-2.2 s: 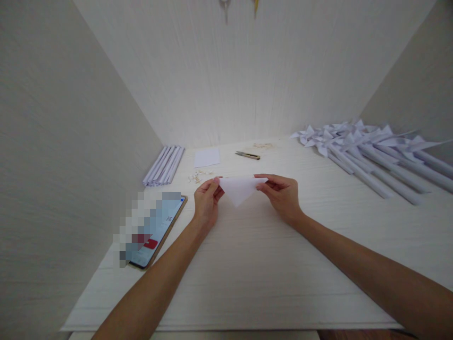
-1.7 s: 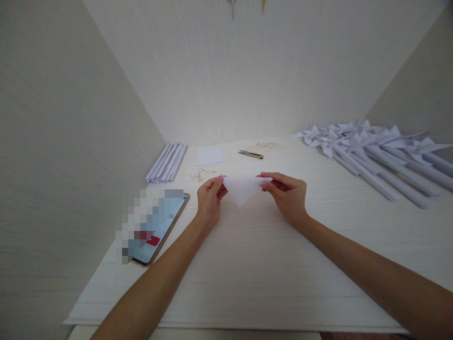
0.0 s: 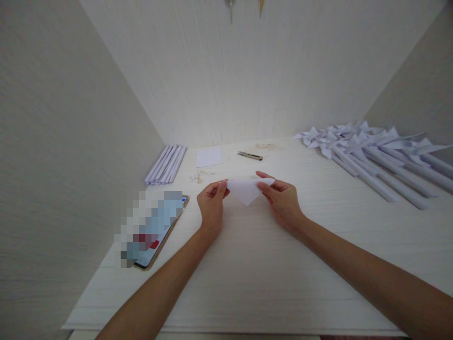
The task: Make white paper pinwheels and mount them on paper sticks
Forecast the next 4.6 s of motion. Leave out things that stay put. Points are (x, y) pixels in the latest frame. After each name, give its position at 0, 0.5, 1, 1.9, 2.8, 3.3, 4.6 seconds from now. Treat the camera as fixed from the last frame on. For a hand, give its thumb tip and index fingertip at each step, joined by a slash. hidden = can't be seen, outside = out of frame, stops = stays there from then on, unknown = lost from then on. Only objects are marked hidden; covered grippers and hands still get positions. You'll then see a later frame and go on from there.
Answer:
folded white paper triangle: (246, 190) (240, 188) (242, 188) (246, 188) (246, 187) (256, 196) (258, 193)
left hand: (226, 181)/(227, 183) (222, 179)/(222, 182) (222, 180)/(222, 183) (225, 180)/(226, 182) (225, 179)/(228, 178) (250, 194)/(251, 188) (252, 197)/(252, 191)
right hand: (257, 184)/(258, 182) (263, 181)/(266, 180) (257, 184)/(261, 190) (265, 178)/(270, 178) (264, 177)/(269, 178) (266, 176)/(269, 178) (268, 179)/(270, 176)

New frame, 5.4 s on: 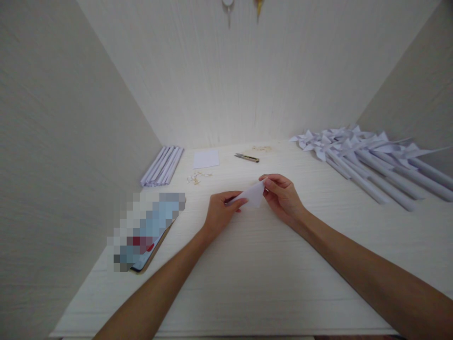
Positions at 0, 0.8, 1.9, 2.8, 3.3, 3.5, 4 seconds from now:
right hand: (264, 181)/(267, 180) (264, 180)/(267, 179) (257, 183)/(257, 180) (257, 185)/(260, 185) (259, 184)/(258, 188) (259, 183)/(257, 187) (256, 183)/(251, 185)

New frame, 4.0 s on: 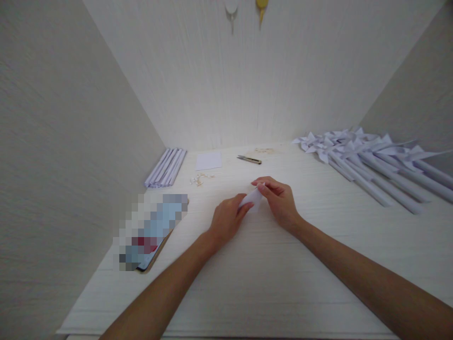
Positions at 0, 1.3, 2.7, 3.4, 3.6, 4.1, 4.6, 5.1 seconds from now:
folded white paper triangle: (254, 198) (253, 193) (251, 193) (250, 192) (269, 182) (256, 202) stops
left hand: (252, 203)/(250, 199) (232, 187)/(234, 195) (231, 183)/(241, 186) (223, 180)/(234, 185) (205, 173)/(217, 178) (248, 196)/(252, 208) (248, 198)/(246, 211) (246, 198)/(249, 207)
right hand: (258, 185)/(254, 187) (267, 176)/(264, 181) (267, 176)/(258, 181) (269, 172)/(260, 179) (283, 166)/(276, 173) (261, 180)/(253, 187) (252, 191)/(251, 190) (255, 187)/(254, 187)

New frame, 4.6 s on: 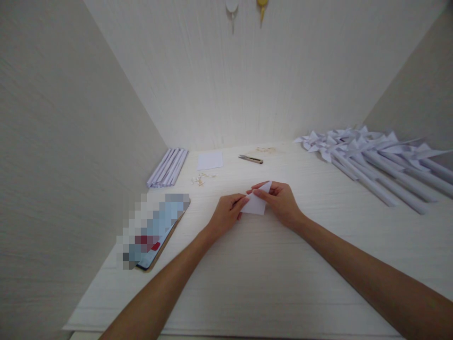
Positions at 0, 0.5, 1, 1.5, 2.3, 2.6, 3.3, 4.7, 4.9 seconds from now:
folded white paper triangle: (257, 202) (258, 200) (257, 193) (257, 194) (254, 196) (253, 198) (252, 199) (251, 195) (249, 196)
left hand: (249, 197)/(247, 211) (248, 198)/(251, 207) (237, 190)/(241, 188) (238, 188)/(242, 188) (240, 187)/(244, 188) (240, 187)/(245, 190) (244, 192)/(243, 190) (228, 181)/(236, 187) (227, 181)/(235, 187)
right hand: (253, 190)/(252, 189) (257, 187)/(256, 187) (262, 180)/(263, 180) (262, 182)/(262, 181) (257, 184)/(257, 183) (257, 185)/(256, 184) (253, 188)/(253, 187) (268, 175)/(258, 184) (264, 177)/(257, 183)

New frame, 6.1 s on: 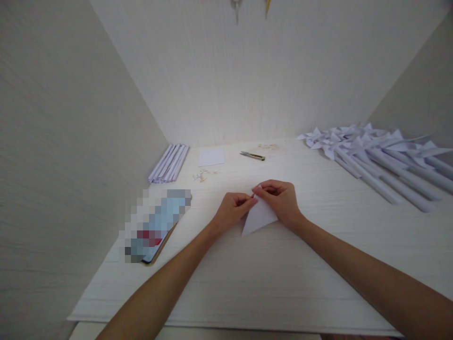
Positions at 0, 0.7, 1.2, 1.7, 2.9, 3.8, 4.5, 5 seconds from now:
folded white paper triangle: (259, 214) (273, 195) (242, 190) (241, 212) (232, 195) (249, 185) (236, 175) (233, 172)
left hand: (257, 199)/(258, 210) (256, 197)/(257, 207) (219, 177)/(221, 186) (233, 181)/(232, 194) (214, 171)/(221, 183) (229, 175)/(242, 186) (239, 179)/(235, 187) (231, 178)/(232, 182)
right hand: (254, 189)/(256, 191) (277, 171)/(281, 175) (262, 181)/(263, 188) (244, 205)/(250, 212) (253, 195)/(258, 203) (254, 186)/(261, 198) (252, 158)/(253, 160) (259, 153)/(258, 157)

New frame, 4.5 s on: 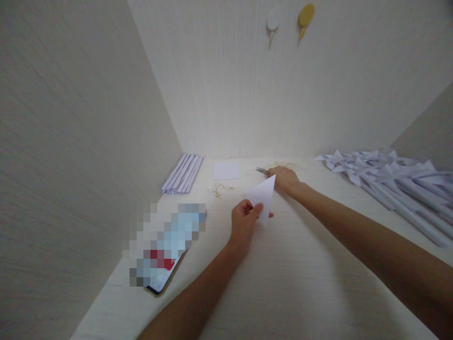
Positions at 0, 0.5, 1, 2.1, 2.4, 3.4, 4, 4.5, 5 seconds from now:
small metal thread snips: (265, 172) (276, 166) (297, 211) (286, 220) stops
left hand: (265, 202)/(259, 209) (255, 198)/(256, 203) (270, 207)/(267, 208) (269, 206)/(268, 203) (272, 208)/(271, 206) (270, 206)/(269, 207) (270, 206)/(269, 208) (270, 208)/(270, 207) (271, 210)/(271, 208)
right hand: (271, 176)/(270, 177) (280, 172)/(278, 176) (293, 215)/(297, 218) (285, 223)/(285, 234) (286, 223)/(287, 236) (284, 221)/(286, 235) (283, 220)/(287, 235) (285, 222)/(290, 237) (285, 221)/(291, 237)

